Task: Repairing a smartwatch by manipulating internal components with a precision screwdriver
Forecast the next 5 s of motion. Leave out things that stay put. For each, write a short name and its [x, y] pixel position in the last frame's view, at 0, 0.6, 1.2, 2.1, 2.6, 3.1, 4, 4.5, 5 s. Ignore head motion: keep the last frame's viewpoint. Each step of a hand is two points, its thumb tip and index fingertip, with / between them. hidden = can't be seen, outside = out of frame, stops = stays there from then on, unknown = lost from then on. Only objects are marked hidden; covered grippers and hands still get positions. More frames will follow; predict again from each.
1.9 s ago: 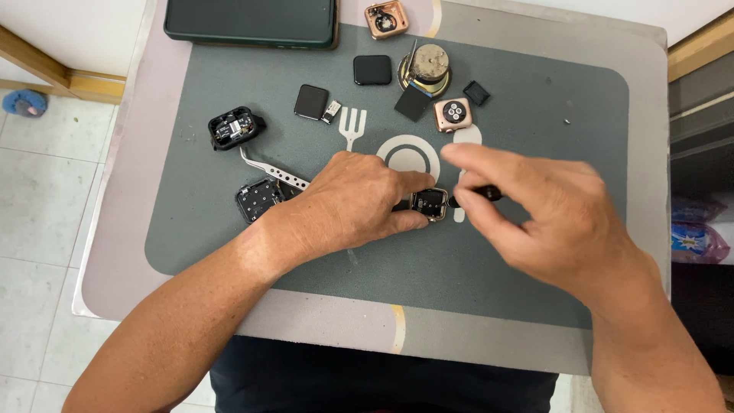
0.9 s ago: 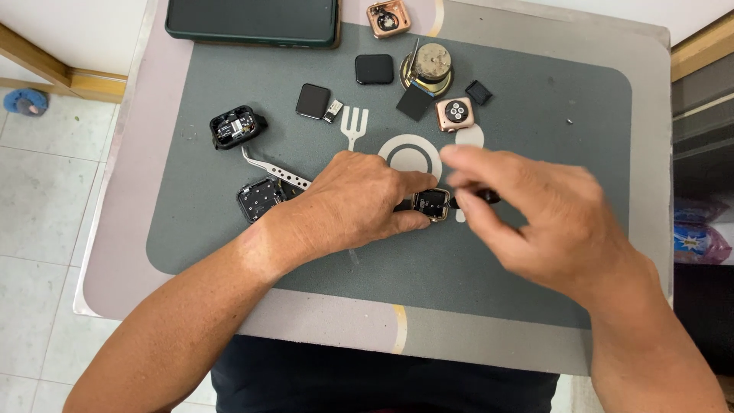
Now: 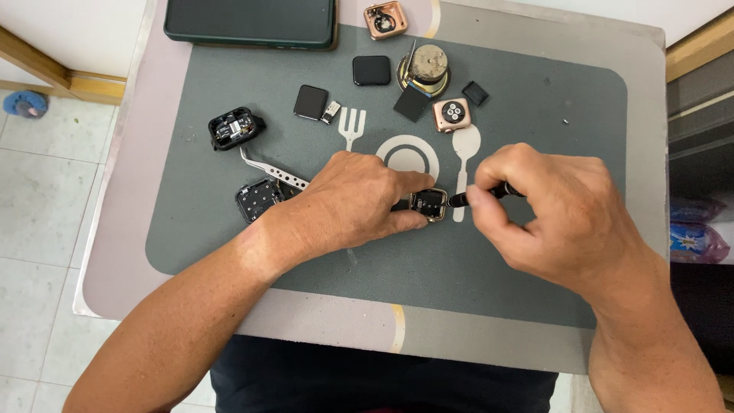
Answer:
black precision screwdriver: [493, 192] [487, 196] [481, 203] [484, 195] [484, 197] [498, 200] [484, 200] [497, 199] [482, 204]
right hand: [486, 182]/[490, 185] [463, 178]/[458, 162] [470, 194]/[446, 167] [466, 190]/[463, 134] [472, 199]/[459, 136] [471, 177]/[499, 199] [469, 189]/[452, 160] [474, 177]/[492, 196] [474, 193]/[447, 172]

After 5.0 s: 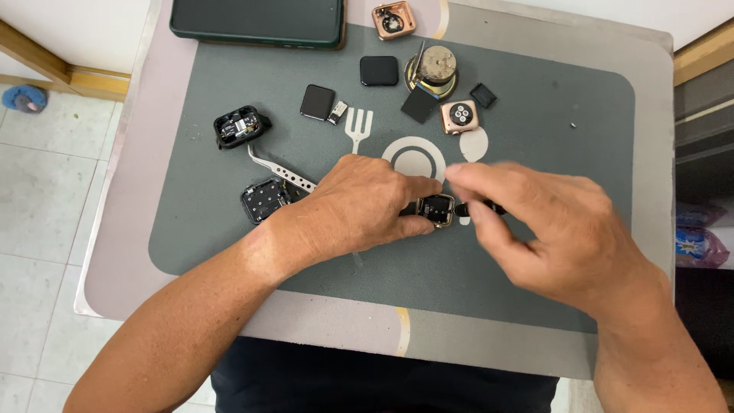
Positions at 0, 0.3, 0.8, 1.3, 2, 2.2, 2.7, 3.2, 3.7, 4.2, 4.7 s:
left hand: [427, 226]/[434, 189] [426, 227]/[434, 190] [427, 227]/[434, 189] [427, 228]/[431, 194] [427, 229]/[433, 192] [427, 229]/[434, 193] [428, 230]/[416, 206] [426, 230]/[424, 200] [426, 230]/[432, 191] stops
right hand: [484, 195]/[458, 174] [484, 201]/[455, 168] [477, 180]/[469, 166] [476, 200]/[455, 172] [480, 192]/[460, 172] [481, 190]/[468, 155] [479, 189]/[466, 174] [482, 196]/[466, 161] [477, 183]/[467, 171] [482, 198]/[462, 169] [474, 185]/[470, 169]

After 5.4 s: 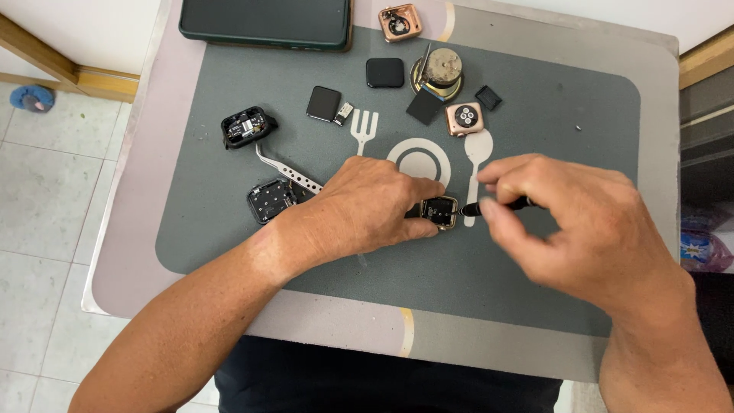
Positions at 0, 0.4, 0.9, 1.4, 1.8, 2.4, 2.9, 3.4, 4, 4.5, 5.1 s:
black precision screwdriver: [508, 203] [505, 203] [503, 203] [498, 207] [505, 205] [515, 224] [516, 207] [516, 191] [527, 191] [519, 196] [517, 195]
opened smartwatch with silver-gold frame: [440, 212] [440, 211] [439, 213] [440, 212] [439, 213] [434, 211] [437, 210] [454, 205] [454, 212] stops
left hand: [431, 230]/[437, 193] [430, 229]/[438, 193] [431, 230]/[434, 199] [431, 230]/[432, 201] [430, 230]/[436, 196] [433, 227]/[414, 205] [437, 226]/[434, 195] [447, 224]/[445, 187] [450, 228]/[447, 196] [448, 230]/[441, 198] [447, 230]/[437, 199]
right hand: [493, 199]/[508, 201] [483, 189]/[479, 176] [480, 188]/[470, 170] [481, 200]/[465, 182] [479, 186]/[475, 170] [503, 202]/[466, 170] [495, 171]/[496, 159] [509, 187]/[479, 152] [517, 168]/[505, 143] [503, 194]/[488, 165] [509, 198]/[491, 163]

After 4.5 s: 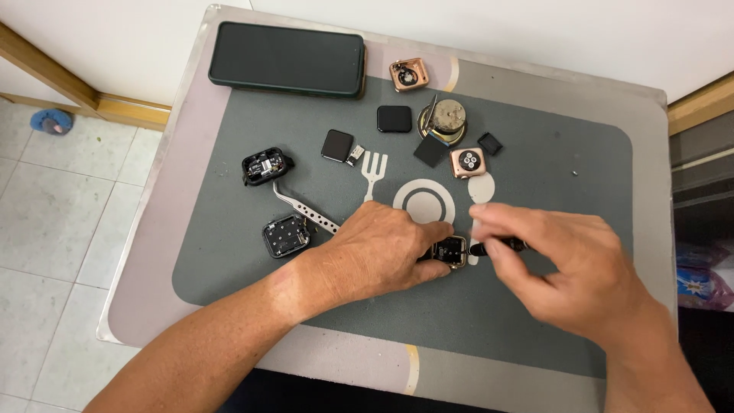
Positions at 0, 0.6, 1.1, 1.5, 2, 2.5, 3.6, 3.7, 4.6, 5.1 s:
black precision screwdriver: [508, 243] [507, 241] [513, 240] [524, 243] [507, 243] stops
right hand: [494, 239]/[480, 214] [500, 243]/[482, 211] [491, 224]/[496, 203] [506, 224]/[515, 242] [489, 246]/[484, 195] [488, 227]/[489, 202] [494, 250]/[479, 215] [491, 230]/[493, 206] [492, 233]/[482, 215] [483, 227]/[488, 199]

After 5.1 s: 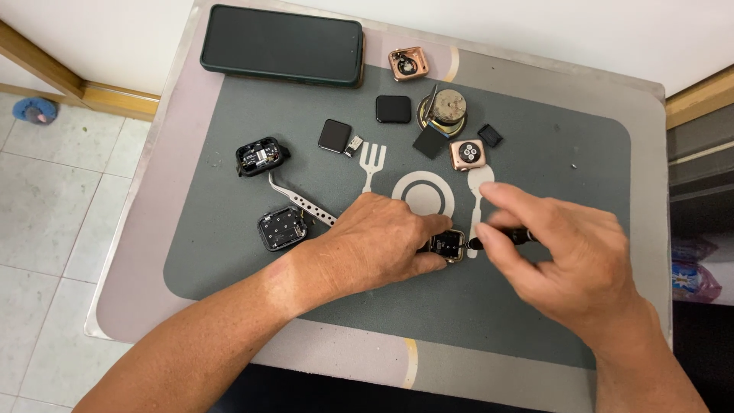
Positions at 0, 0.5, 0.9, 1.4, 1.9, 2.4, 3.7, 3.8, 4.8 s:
right hand: [485, 219]/[492, 190] [492, 217]/[483, 201] [485, 215]/[489, 198] [502, 235]/[481, 197] [482, 214]/[490, 200] [486, 224]/[482, 195] [492, 219]/[510, 212] [494, 213]/[523, 239] [484, 229]/[475, 214]

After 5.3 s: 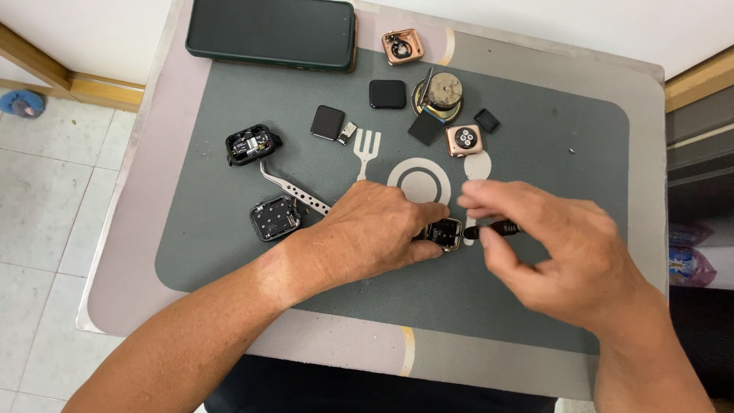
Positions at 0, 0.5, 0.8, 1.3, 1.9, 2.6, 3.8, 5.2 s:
left hand: [437, 250]/[433, 220] [438, 250]/[439, 217] [437, 251]/[440, 217] [435, 253]/[431, 225] [432, 254]/[420, 234] [431, 254]/[426, 231] [432, 254]/[427, 228] [433, 256]/[430, 226]
right hand: [489, 225]/[473, 190] [484, 205]/[484, 183] [480, 208]/[481, 191] [488, 232]/[464, 203] [485, 234]/[468, 199] [482, 231]/[463, 207] [488, 225]/[474, 205] [477, 227]/[470, 212]

